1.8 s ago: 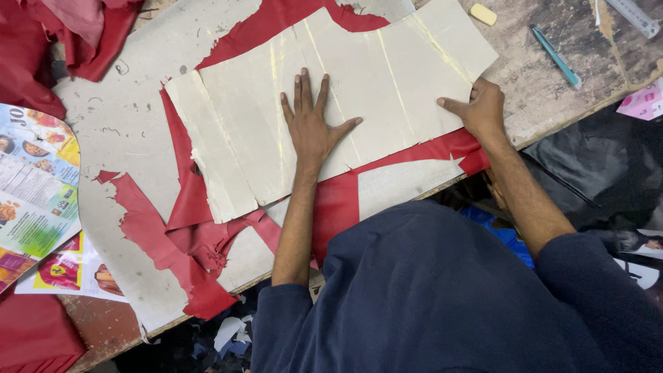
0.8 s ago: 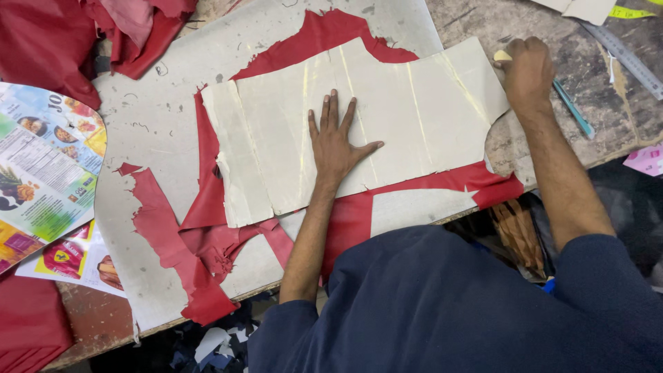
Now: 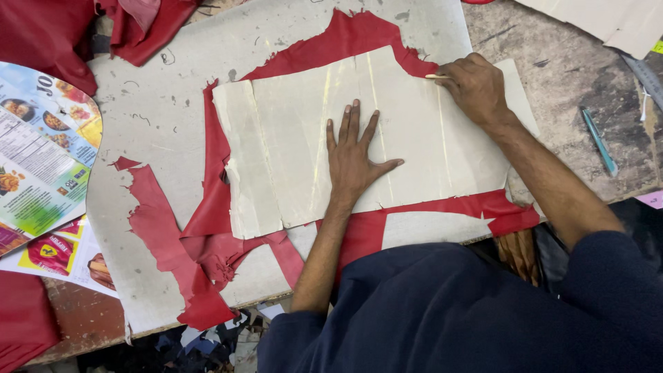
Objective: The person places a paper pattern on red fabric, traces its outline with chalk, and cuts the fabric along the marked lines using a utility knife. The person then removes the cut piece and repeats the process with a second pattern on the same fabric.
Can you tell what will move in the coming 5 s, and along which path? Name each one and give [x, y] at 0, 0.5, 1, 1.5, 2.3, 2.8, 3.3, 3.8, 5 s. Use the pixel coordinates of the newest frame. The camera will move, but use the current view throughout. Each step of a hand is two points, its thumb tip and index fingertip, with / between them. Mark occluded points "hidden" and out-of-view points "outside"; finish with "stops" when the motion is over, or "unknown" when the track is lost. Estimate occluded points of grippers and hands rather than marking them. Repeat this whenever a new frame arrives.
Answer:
yellow tailor's chalk: [438, 77] [402, 60] [380, 51] [364, 55] [413, 159] [400, 214] [456, 213] [458, 204] [444, 78]
left hand: [404, 164]/[375, 112] [407, 167]/[378, 114] [408, 167]/[380, 113] [409, 167]/[379, 113] [400, 151]/[379, 111] [399, 149]/[376, 111] [398, 149]/[375, 110] [403, 160]/[374, 111] [406, 164]/[376, 114]
right hand: [436, 82]/[441, 73] [401, 67]/[407, 59] [389, 50]/[389, 43] [373, 55]/[374, 52] [415, 164]/[415, 145] [399, 218]/[402, 205] [450, 219]/[457, 205] [454, 207]/[461, 194] [442, 82]/[448, 64]

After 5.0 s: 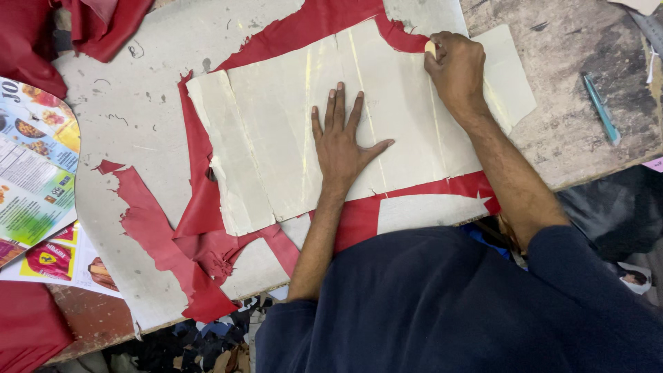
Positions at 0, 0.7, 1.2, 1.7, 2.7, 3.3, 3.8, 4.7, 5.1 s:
yellow tailor's chalk: [430, 49] [353, 24] [365, 68] [404, 193] [455, 179] [467, 171] [451, 182] [431, 48] [434, 29]
right hand: [428, 54]/[434, 33] [355, 31]/[355, 13] [369, 84]/[373, 71] [421, 195]/[409, 187] [475, 179]/[469, 178] [471, 177]/[477, 159] [450, 187]/[453, 173] [430, 56]/[436, 35] [432, 42]/[439, 16]

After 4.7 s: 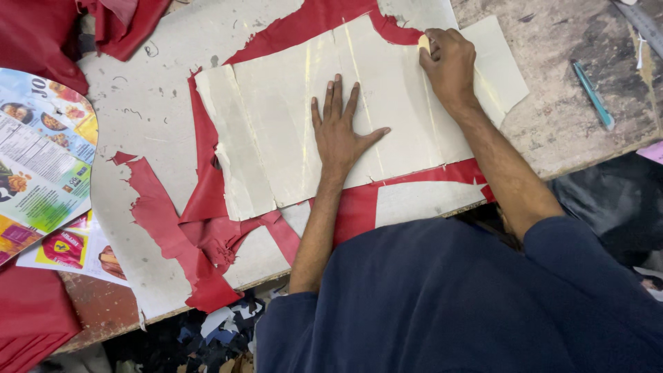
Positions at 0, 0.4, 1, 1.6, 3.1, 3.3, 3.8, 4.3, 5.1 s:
yellow tailor's chalk: [424, 44] [424, 25] [358, 13] outside [550, 47] [573, 71] stops
teal utility knife: [593, 94] [593, 94] [593, 94] [593, 94] [593, 94] [593, 94] [593, 94] [604, 82] [603, 67]
left hand: [390, 132]/[354, 83] [391, 132]/[356, 83] [392, 132]/[357, 83] [393, 132]/[358, 84] [391, 131]/[356, 85] [390, 130]/[355, 84] [388, 126]/[354, 78] [390, 122]/[355, 75] [387, 117]/[353, 74]
right hand: [423, 51]/[428, 31] [424, 36]/[429, 12] [362, 19]/[360, 4] [390, 1]/outside [552, 58]/[558, 39] [575, 78]/[583, 65] [606, 83]/[622, 61] [597, 85]/[605, 73] [593, 76]/[602, 52]

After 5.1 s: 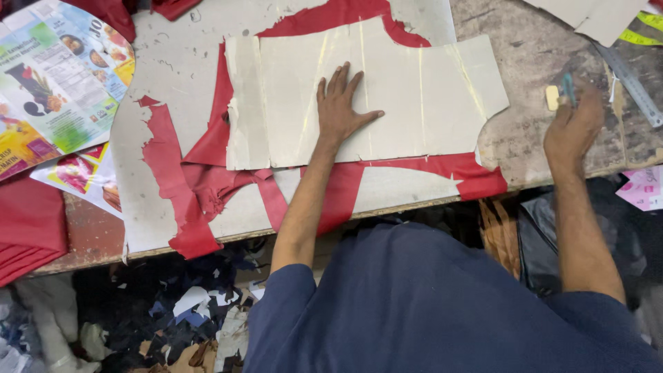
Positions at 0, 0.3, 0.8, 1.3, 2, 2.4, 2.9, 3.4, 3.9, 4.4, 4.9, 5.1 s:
teal utility knife: [569, 88] [449, 28] [367, 4] [369, 6] [439, 25] [438, 86] [387, 23] [386, 32] [403, 44] [424, 44] [449, 36] [421, 33]
left hand: [384, 110]/[361, 68] [366, 47]/[356, 11] [364, 55]/[354, 1] [366, 59]/[354, 5] [367, 49]/outside [363, 47]/[376, 23] [390, 76]/[377, 26] [392, 81]/[382, 26] [392, 84]/[381, 27] [389, 82]/[379, 27] [393, 77]/[382, 18] [392, 75]/[382, 14]
right hand: [568, 103]/[575, 82] [467, 39]/[455, 30] [379, 14]/[372, 13] [385, 22]/[373, 18] [456, 44]/[458, 37] [442, 103]/[447, 90] [391, 38]/[394, 26] [393, 53]/[394, 41] [419, 64]/[416, 56] [446, 61]/[433, 56] [475, 40]/[454, 36] [453, 36]/[437, 32]

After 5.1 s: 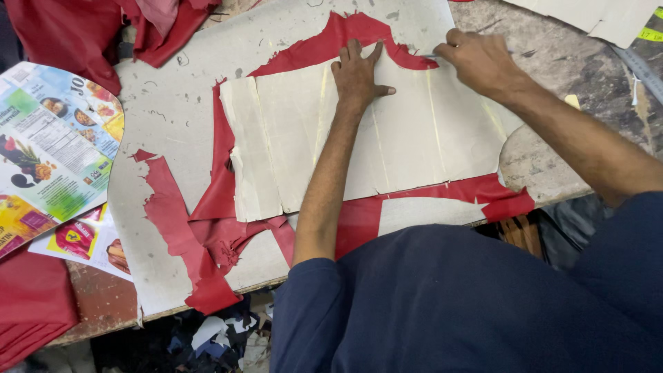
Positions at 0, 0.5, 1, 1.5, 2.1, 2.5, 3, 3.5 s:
beige paper pattern: [368, 127] [368, 127] [368, 127] [368, 127] [368, 127] [366, 131] [415, 81] hidden
teal utility knife: [432, 57] [456, 94] [453, 165] [435, 196] [437, 178] [521, 176] [564, 127] hidden
left hand: [398, 94]/[381, 33] [399, 92]/[372, 23] [378, 95]/[368, 61] [383, 174]/[383, 154] [370, 165]/[367, 143] [343, 196]/[340, 163] [361, 103]/[379, 85] [401, 95]/[417, 66]
right hand: [461, 49]/[443, 46] [459, 100]/[457, 88] [454, 170]/[451, 154] [442, 197]/[434, 193] [447, 180]/[444, 175] [512, 176]/[517, 166] [550, 78]/[558, 69] unknown

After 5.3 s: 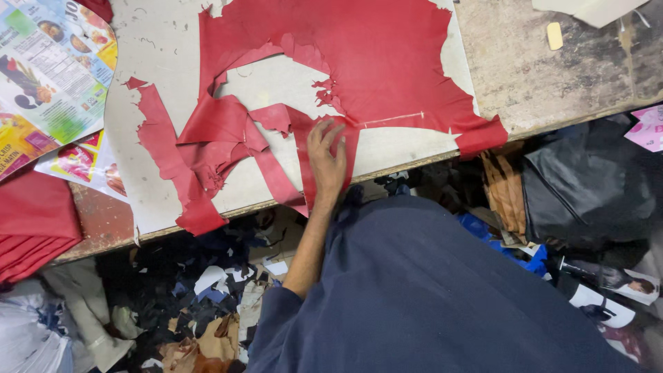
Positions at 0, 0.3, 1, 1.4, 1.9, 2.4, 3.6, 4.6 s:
teal utility knife: hidden hidden [407, 214] [400, 214] [394, 217] [389, 214] outside [346, 3]
steel ruler: hidden hidden [361, 115] [361, 117] [361, 120] [358, 119] [356, 99] [361, 112]
left hand: [342, 140]/[341, 126] [321, 100]/[322, 84] [350, 36]/outside [356, 41]/outside [355, 61]/outside [352, 66]/outside [356, 75]/outside [354, 88]/outside

